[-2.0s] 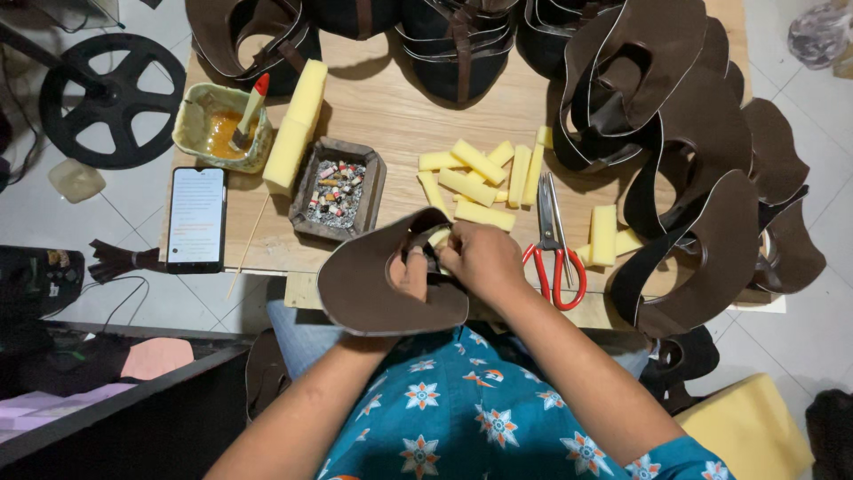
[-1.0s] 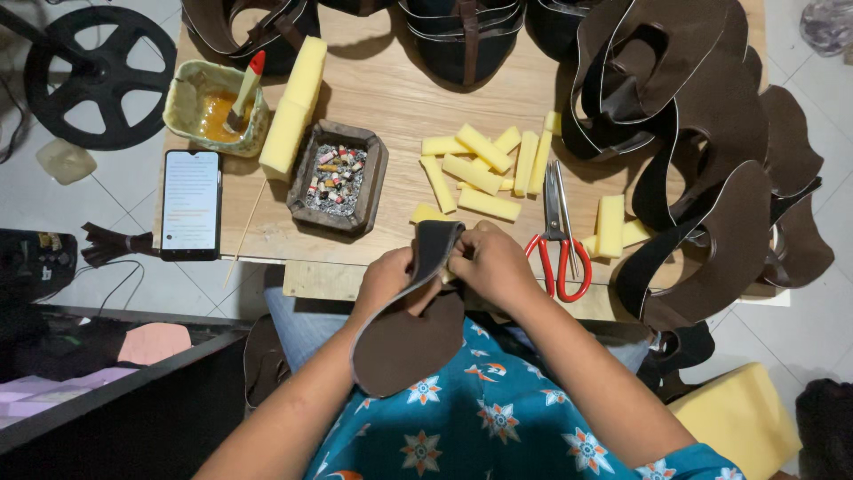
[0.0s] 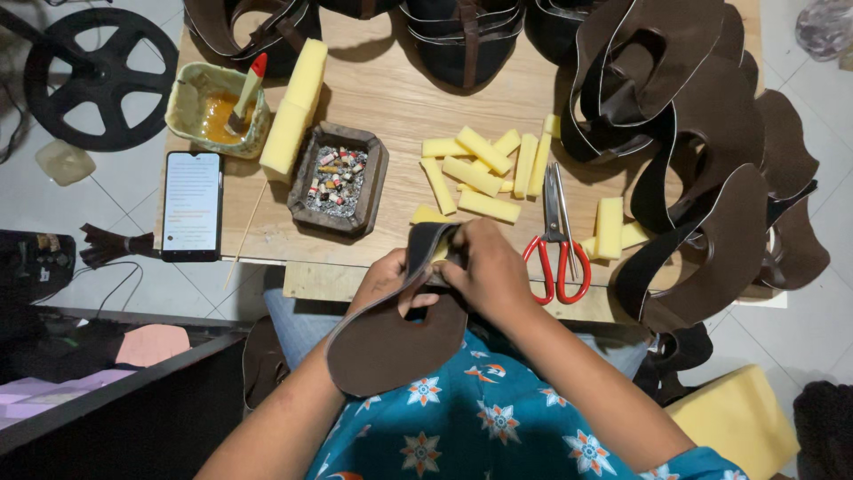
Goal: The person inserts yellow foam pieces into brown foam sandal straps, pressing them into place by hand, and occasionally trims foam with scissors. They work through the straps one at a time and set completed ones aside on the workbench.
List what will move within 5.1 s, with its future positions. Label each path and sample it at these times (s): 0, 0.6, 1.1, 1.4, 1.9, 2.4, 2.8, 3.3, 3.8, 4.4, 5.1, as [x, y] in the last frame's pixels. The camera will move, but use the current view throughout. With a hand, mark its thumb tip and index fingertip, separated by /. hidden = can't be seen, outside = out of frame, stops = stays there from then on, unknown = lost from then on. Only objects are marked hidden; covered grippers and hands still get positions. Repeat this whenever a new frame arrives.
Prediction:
brown foam sandal strap: [397, 320] [384, 315] [380, 280] [385, 277] [388, 300] [391, 304] [386, 298] [393, 308] [376, 314] [387, 265] [379, 291]
yellow foam piece: [441, 251] [448, 256] [455, 283] [456, 284] [456, 291] [461, 285] [470, 283] hidden hidden hidden hidden
left hand: [434, 280]/[440, 262] [425, 268]/[440, 256] [450, 273]/[441, 269] [442, 269]/[439, 265] [439, 274]/[444, 260] [451, 275]/[449, 258] [445, 260]/[459, 244] [460, 301]/[464, 264] [444, 271]/[452, 259] [447, 282]/[461, 266] [457, 284]/[466, 269]
right hand: [443, 268]/[463, 236] [453, 280]/[454, 247] [454, 268]/[466, 245] [455, 270]/[465, 248] [453, 265]/[461, 253] [460, 257]/[465, 229] [472, 267]/[469, 240] [469, 271]/[461, 256] [471, 266]/[482, 252] [461, 275]/[480, 271] [453, 283]/[446, 264]

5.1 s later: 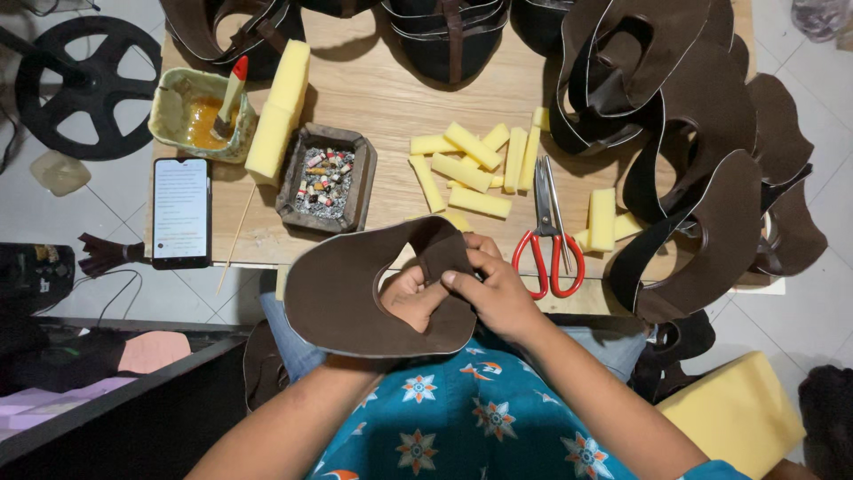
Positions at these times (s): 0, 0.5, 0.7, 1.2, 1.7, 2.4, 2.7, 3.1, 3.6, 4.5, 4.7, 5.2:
brown foam sandal strap: [373, 291] [386, 271] [383, 273] [392, 290] [414, 351] [424, 355] [400, 342] [318, 331] [318, 330] [319, 323] [320, 330] [324, 329]
thin metal rod: [558, 217] [558, 217] [558, 217] [558, 217] [558, 217] [558, 217] [558, 217] [554, 193] [551, 347] [482, 359] [479, 352] [490, 349]
left hand: [451, 281]/[460, 266] [449, 284]/[460, 265] [455, 287]/[466, 269] [452, 292]/[460, 277] [439, 268]/[441, 261] [421, 264]/[423, 246] [408, 241]/[410, 240] [405, 252]/[418, 235] [406, 252]/[413, 233] [403, 245]/[416, 235] [406, 247]/[418, 237] [409, 262]/[419, 246]
right hand: [446, 281]/[439, 262] [454, 269]/[469, 249] [455, 269]/[458, 261] [461, 255]/[459, 249] [465, 262]/[476, 255] [439, 292]/[448, 278] [513, 229]/[515, 223] [556, 212]/[573, 195] [523, 352]/[527, 338] [459, 364]/[461, 339] [458, 352]/[454, 325] [462, 345]/[465, 321]

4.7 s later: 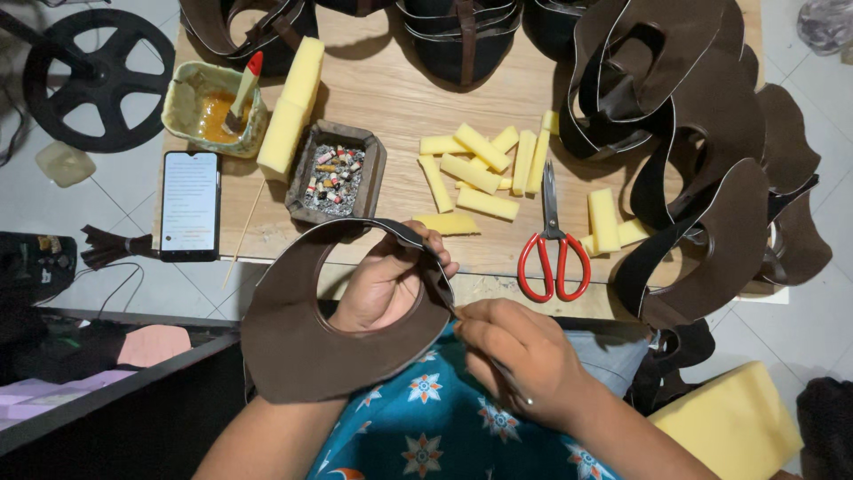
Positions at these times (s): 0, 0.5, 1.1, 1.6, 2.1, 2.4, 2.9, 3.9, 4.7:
brown foam sandal strap: [327, 327] [330, 326] [401, 347] [422, 356] [422, 360] [425, 355] [433, 342] [430, 340] [420, 321]
thin metal rod: [488, 352] [499, 350] [519, 259] [495, 262] [493, 255] [494, 257] [504, 261] stops
left hand: [414, 246]/[426, 237] [416, 262]/[426, 245] [437, 242]/[446, 249] [445, 257]/[446, 257] [454, 262]/[452, 261] [458, 267]/[454, 274] [446, 265]/[447, 255] [455, 282]/[463, 272] [469, 291]/[479, 278]
right hand: [465, 352]/[463, 324] [470, 344]/[474, 321] [501, 272]/[504, 255] [454, 288]/[456, 276] [458, 276]/[456, 268] [462, 277]/[459, 267] [466, 282]/[481, 275] [468, 285]/[485, 264] [479, 269]/[472, 265]

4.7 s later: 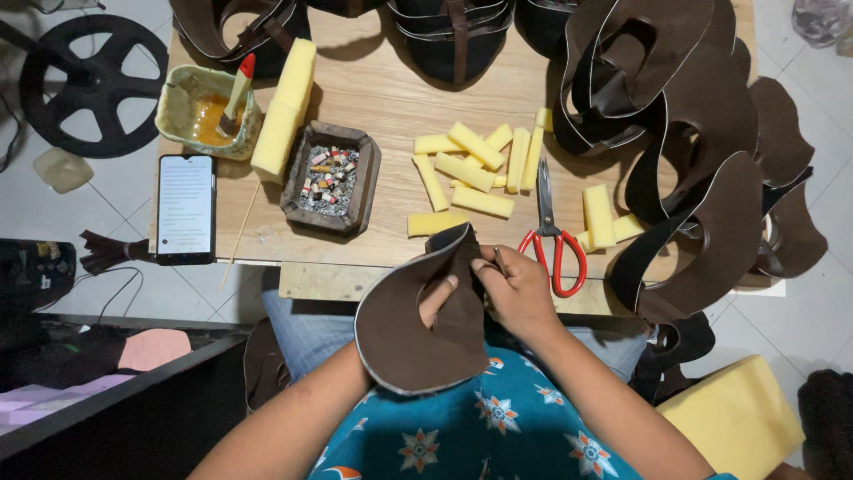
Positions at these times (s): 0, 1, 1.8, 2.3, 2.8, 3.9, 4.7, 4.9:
brown foam sandal strap: [417, 320] [465, 341] [385, 283] [398, 278] [397, 274] [437, 359] [452, 358] [449, 353]
thin metal rod: [500, 263] [483, 285] [483, 266] [476, 261] [495, 249] [488, 279] [482, 286] [500, 276]
left hand: [465, 289]/[476, 276] [447, 270]/[455, 260] [459, 260]/[457, 260] [457, 264]/[455, 263] [447, 255]/[441, 265] [460, 277]/[452, 264] [456, 276]/[445, 259] [461, 281]/[452, 258]
right hand: [476, 266]/[469, 263] [462, 294]/[471, 283] [469, 279]/[459, 266] [467, 264]/[470, 252] [473, 257]/[472, 254] [464, 280]/[480, 273] [470, 299]/[470, 286] [471, 282]/[482, 273]

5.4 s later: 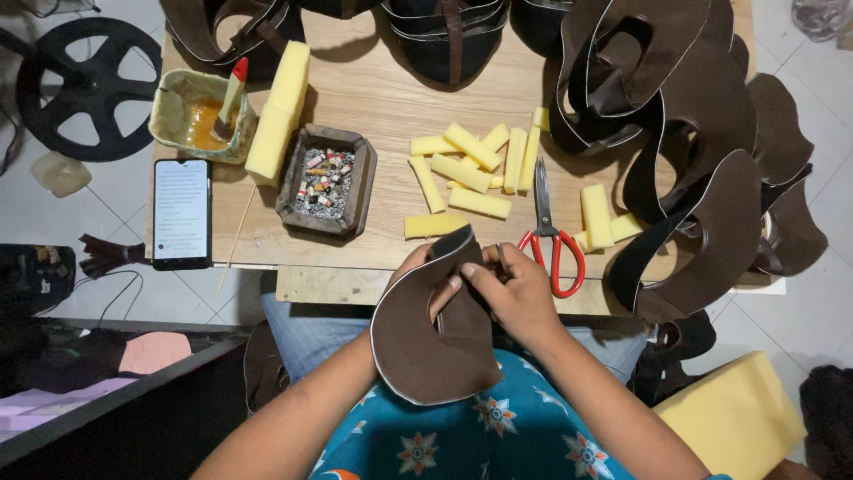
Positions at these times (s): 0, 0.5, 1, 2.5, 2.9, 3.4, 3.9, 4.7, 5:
brown foam sandal strap: [429, 327] [497, 218] [489, 235] [445, 336] [457, 359] [452, 369] [452, 365] [436, 355] [435, 327]
thin metal rod: [503, 260] [555, 233] hidden [480, 251] [487, 258] [472, 266] [472, 264] [485, 268] [491, 256]
left hand: [457, 279]/[459, 250] [428, 252]/[440, 229] [461, 241]/[461, 223] [454, 269]/[457, 263] [455, 268]/[451, 254] [448, 270]/[444, 255] [437, 260]/[433, 250] [438, 258]/[428, 253] [439, 268]/[435, 251]
right hand: [467, 273]/[474, 266] [509, 237]/[514, 230] [484, 246]/[479, 227] [460, 264]/[463, 255] [460, 279]/[463, 275] [455, 278]/[460, 264] [454, 278]/[460, 271] [457, 291]/[472, 285] [456, 277]/[462, 262]

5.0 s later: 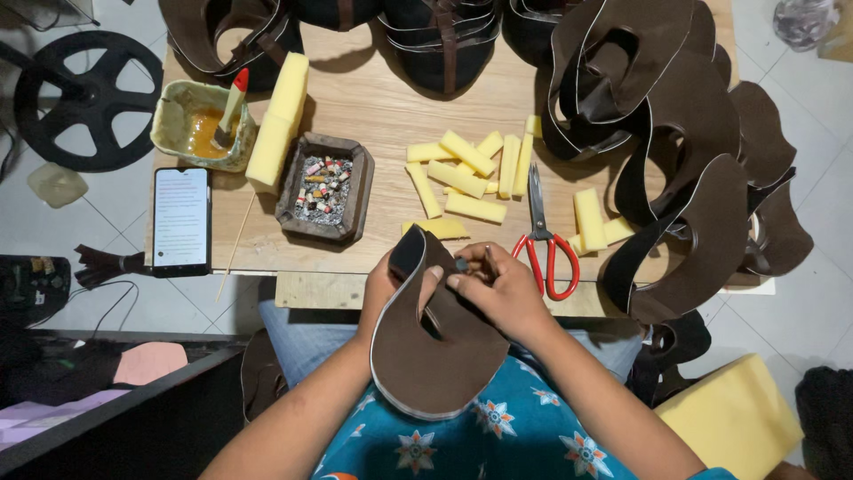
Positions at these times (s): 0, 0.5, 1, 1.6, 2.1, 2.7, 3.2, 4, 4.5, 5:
brown foam sandal strap: [433, 331] [424, 319] [516, 170] [492, 216] [419, 61] outside stops
thin metal rod: [488, 260] [480, 271] [549, 236] [511, 248] [491, 255] [489, 253] [489, 251] [538, 183] [537, 239] [537, 239]
brown foam sandal strap: [622, 61] [622, 61] [622, 61] [622, 61] [622, 61] [622, 61] [622, 61] [622, 61] [623, 37] [412, 160]
left hand: [437, 272]/[433, 256] [427, 270]/[429, 259] [443, 287]/[441, 239] [431, 273]/[437, 236] [366, 147]/[359, 116] outside [430, 21]/outside [424, 248]/[420, 243] [428, 249]/[422, 244] [439, 218]/[427, 200]
right hand: [454, 282]/[459, 266] [455, 276]/[462, 273] [498, 239]/[506, 225] [483, 260]/[487, 243] [466, 265]/[480, 244] [466, 274]/[476, 255] [462, 275]/[473, 256] [491, 208]/[507, 176] [547, 111]/[553, 106] [465, 275]/[456, 260]

